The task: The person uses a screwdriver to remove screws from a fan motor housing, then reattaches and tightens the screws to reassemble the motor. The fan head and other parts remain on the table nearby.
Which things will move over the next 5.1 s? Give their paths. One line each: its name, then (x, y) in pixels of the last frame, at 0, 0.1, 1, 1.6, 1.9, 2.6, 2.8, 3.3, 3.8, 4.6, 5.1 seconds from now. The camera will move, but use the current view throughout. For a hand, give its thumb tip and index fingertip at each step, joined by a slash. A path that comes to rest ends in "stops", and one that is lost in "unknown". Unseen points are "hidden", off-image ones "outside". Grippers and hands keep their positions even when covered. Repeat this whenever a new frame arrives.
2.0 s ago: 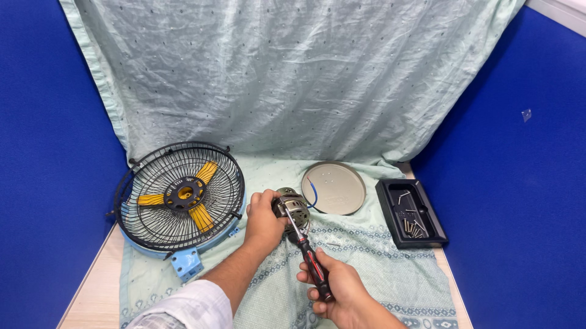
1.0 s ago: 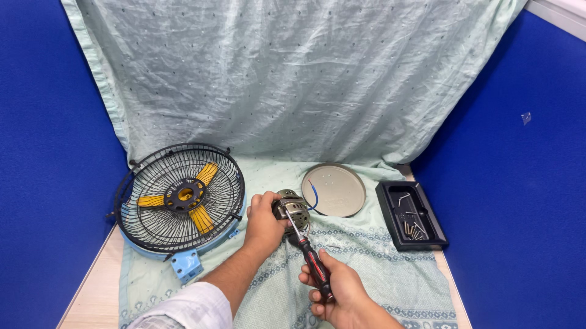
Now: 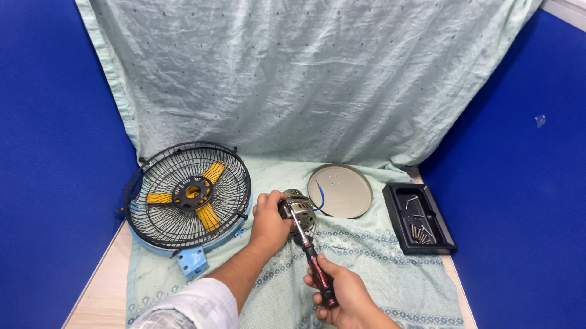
right hand: (319, 257)/(313, 273) (319, 258)/(311, 272) (312, 256)/(312, 275) (319, 258)/(311, 273) (303, 260)/(311, 268) (304, 261)/(315, 269) (316, 254)/(309, 273) (311, 257)/(310, 275) (300, 259)/(308, 270) (308, 254)/(314, 267) (312, 252)/(309, 263)

